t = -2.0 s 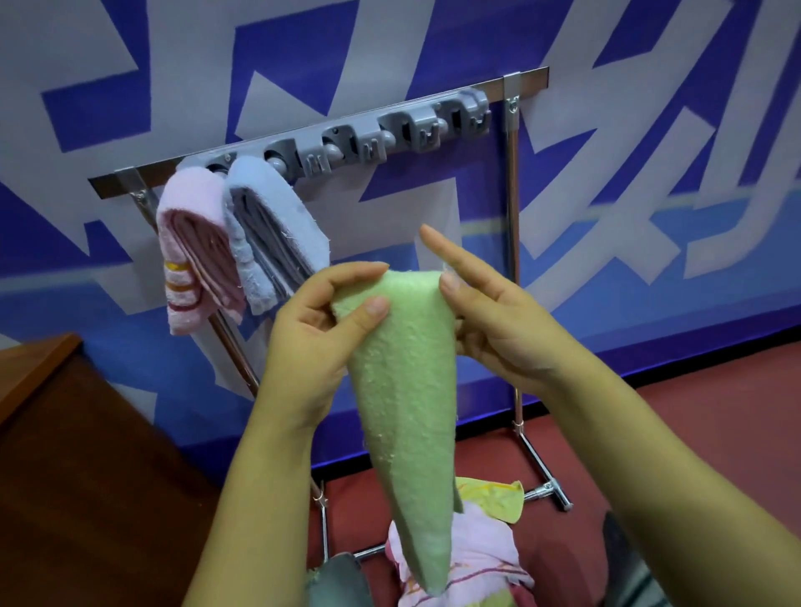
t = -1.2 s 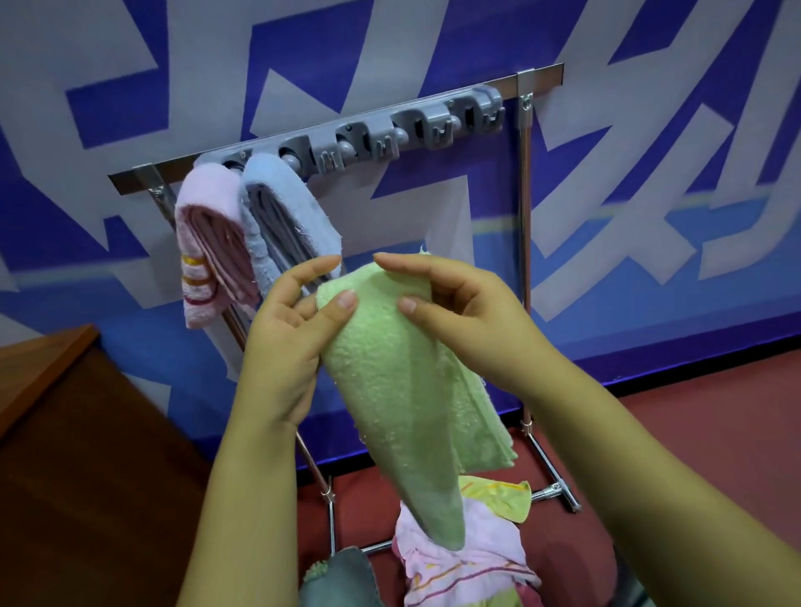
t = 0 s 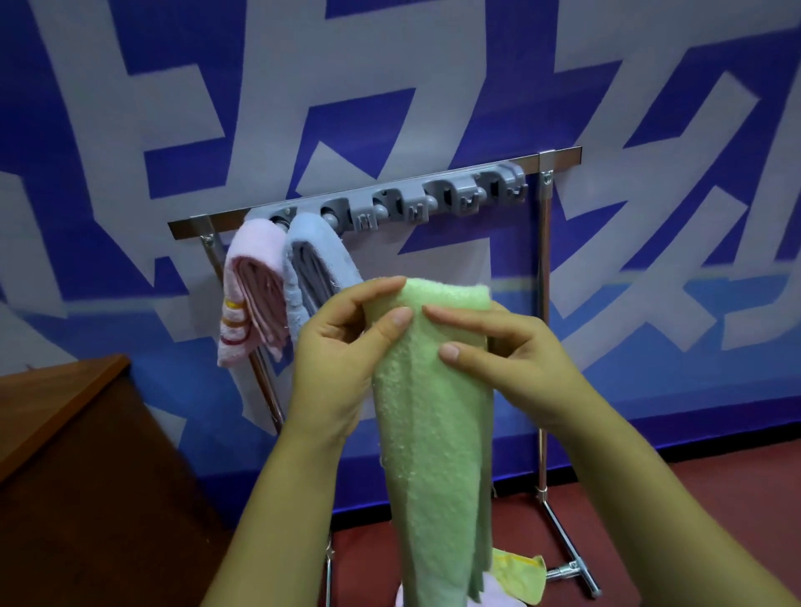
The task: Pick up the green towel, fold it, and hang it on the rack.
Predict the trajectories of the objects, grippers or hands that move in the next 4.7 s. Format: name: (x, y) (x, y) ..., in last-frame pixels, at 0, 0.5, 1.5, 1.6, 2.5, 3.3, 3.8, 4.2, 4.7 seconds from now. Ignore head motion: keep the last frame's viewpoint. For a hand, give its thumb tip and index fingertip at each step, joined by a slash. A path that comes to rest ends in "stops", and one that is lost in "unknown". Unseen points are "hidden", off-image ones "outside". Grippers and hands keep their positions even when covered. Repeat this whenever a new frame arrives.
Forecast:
light green towel: (434, 438) (420, 384) (354, 194) (358, 188) (390, 243) (387, 276) (382, 261) (387, 276) (399, 318)
left hand: (409, 317)/(409, 283) (385, 268)/(380, 231) (371, 225)/(325, 188) (357, 226)/(323, 182) (347, 223)/(372, 199) (371, 261)/(378, 206) (345, 235)/(368, 199) (385, 297)/(367, 252) (450, 534)/(432, 503)
right hand: (441, 353)/(427, 316) (412, 298)/(398, 272) (324, 50)/(313, 104) (342, 45)/(327, 94) (466, 225)/(455, 228) (422, 295)/(414, 304) (442, 287)/(440, 291) (421, 313)/(413, 323) (476, 498)/(483, 506)

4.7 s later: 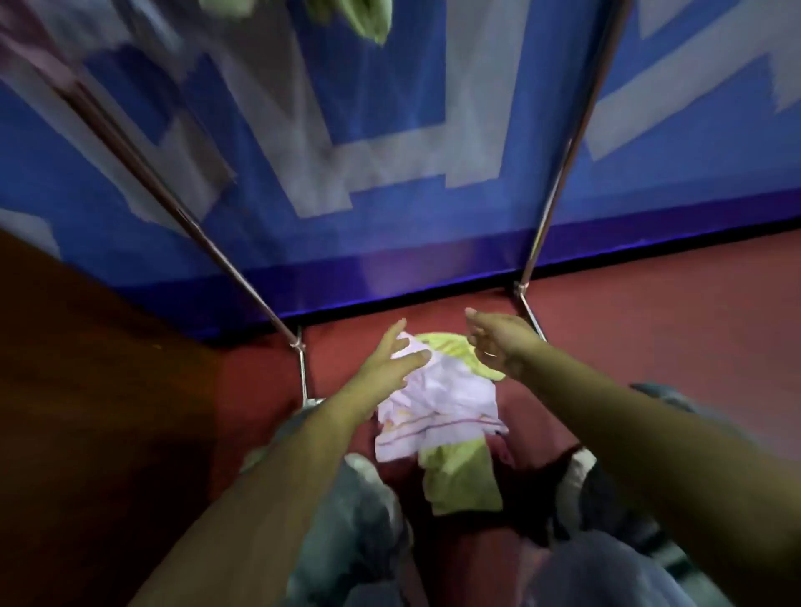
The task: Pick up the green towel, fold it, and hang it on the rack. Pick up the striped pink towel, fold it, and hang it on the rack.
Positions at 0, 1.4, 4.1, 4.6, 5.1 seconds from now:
striped pink towel: (438, 403) (428, 368) hidden hidden hidden
left hand: (429, 353)/(408, 317) (450, 394)/(442, 392) outside outside unknown
right hand: (463, 310)/(472, 320) (465, 403)/(469, 411) unknown

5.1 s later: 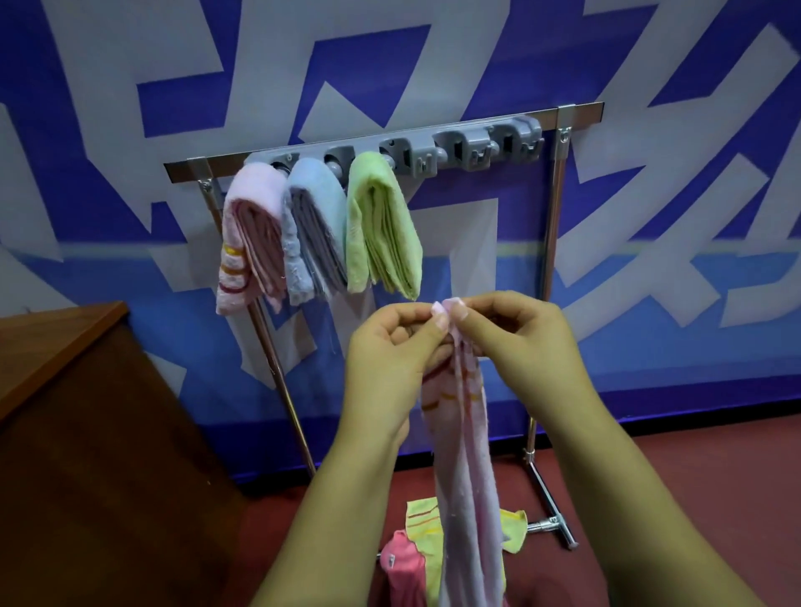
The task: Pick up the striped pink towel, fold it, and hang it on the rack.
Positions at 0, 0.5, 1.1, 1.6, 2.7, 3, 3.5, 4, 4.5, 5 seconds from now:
striped pink towel: (463, 457) (468, 465) (472, 433) (485, 416) (441, 411) (460, 435) (448, 437) (456, 436) (460, 431) (466, 428)
left hand: (446, 313)/(447, 310) (445, 337)/(459, 300) (432, 397)/(424, 369) (379, 376)/(405, 379) (348, 285)/(343, 287) (375, 311)/(374, 320) (436, 318)/(439, 315) (429, 330)/(450, 298) (413, 315)/(416, 295) (425, 331)/(424, 320)
right hand: (453, 303)/(445, 309) (446, 321)/(445, 311) (482, 279)/(473, 285) (516, 266)/(501, 272) (521, 263)/(517, 271) (499, 296)/(496, 308) (445, 315)/(444, 314) (450, 316)/(436, 299) (468, 308)/(458, 304) (483, 307)/(458, 303)

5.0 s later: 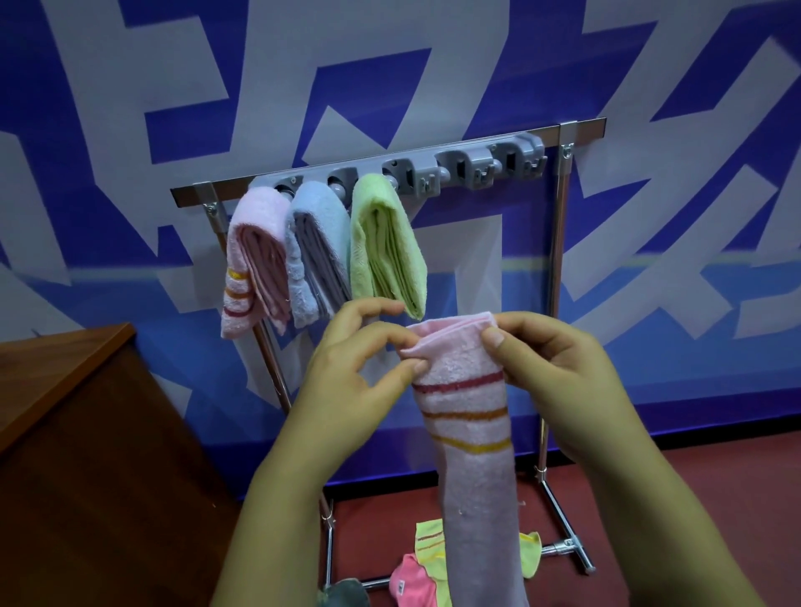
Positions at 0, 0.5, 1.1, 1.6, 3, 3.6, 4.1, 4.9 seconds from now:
striped pink towel: (476, 463) (475, 444) (442, 463) (455, 456) (432, 415) (425, 417) (429, 411) (419, 410)
left hand: (431, 359)/(430, 349) (420, 317)/(412, 318) (441, 312)/(433, 247) (443, 286)/(437, 251) (388, 225)/(373, 200) (397, 211)/(382, 185) (396, 208)/(381, 180) (408, 205)/(394, 179)
right hand: (490, 336)/(465, 331) (496, 297)/(482, 287) (455, 294)/(435, 274) (459, 419)/(452, 401) (462, 429)/(470, 442) (455, 436)/(453, 417) (456, 431)/(468, 426) (447, 437)/(448, 431)

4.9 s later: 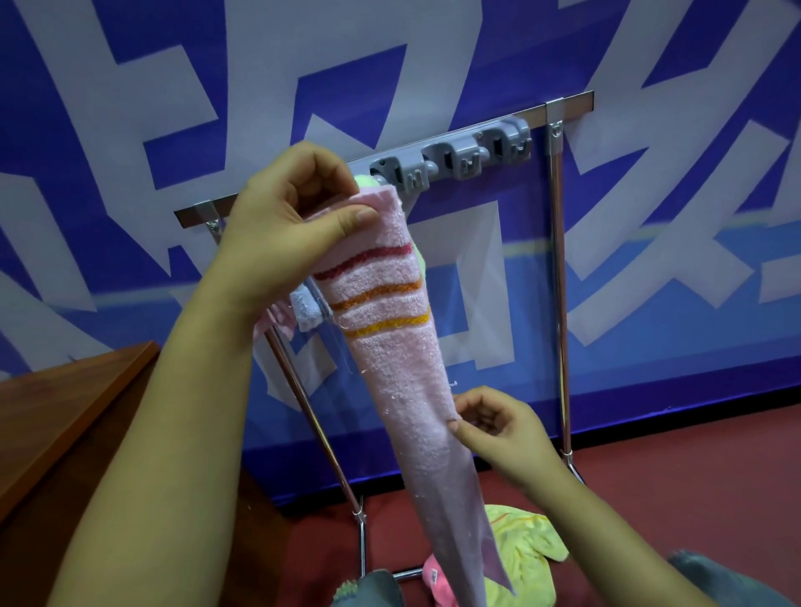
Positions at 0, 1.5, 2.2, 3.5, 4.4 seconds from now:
striped pink towel: (413, 400) (455, 460) (463, 452) (450, 413) (454, 376)
left hand: (378, 205)/(361, 182) (380, 358)/(385, 360) (431, 332)/(419, 291) (406, 304)/(391, 266) (437, 231)/(438, 205)
right hand: (451, 426)/(450, 419) (466, 374)/(448, 345) (512, 303)/(470, 278) (448, 304)/(438, 270) (466, 289)/(448, 255)

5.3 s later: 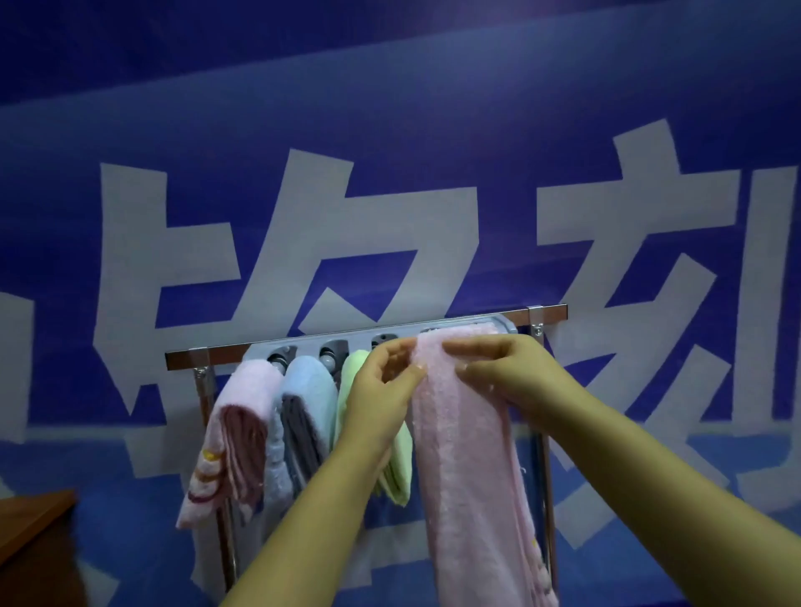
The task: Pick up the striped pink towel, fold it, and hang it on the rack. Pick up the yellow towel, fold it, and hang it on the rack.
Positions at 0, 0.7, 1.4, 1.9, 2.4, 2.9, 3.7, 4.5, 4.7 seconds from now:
striped pink towel: (473, 469) (413, 353) (434, 370) (423, 403) (435, 405) (420, 411) hidden hidden hidden
left hand: (422, 362)/(422, 339) (452, 367)/(377, 338) (399, 366)/(413, 342) (400, 377)/(430, 351) (403, 383)/(426, 343) (422, 530)/(404, 491) outside outside outside
right hand: (460, 365)/(442, 340) (384, 292)/(379, 295) (494, 334)/(500, 301) (482, 433)/(483, 411) (467, 449)/(465, 433) (445, 491)/(440, 484) outside outside outside

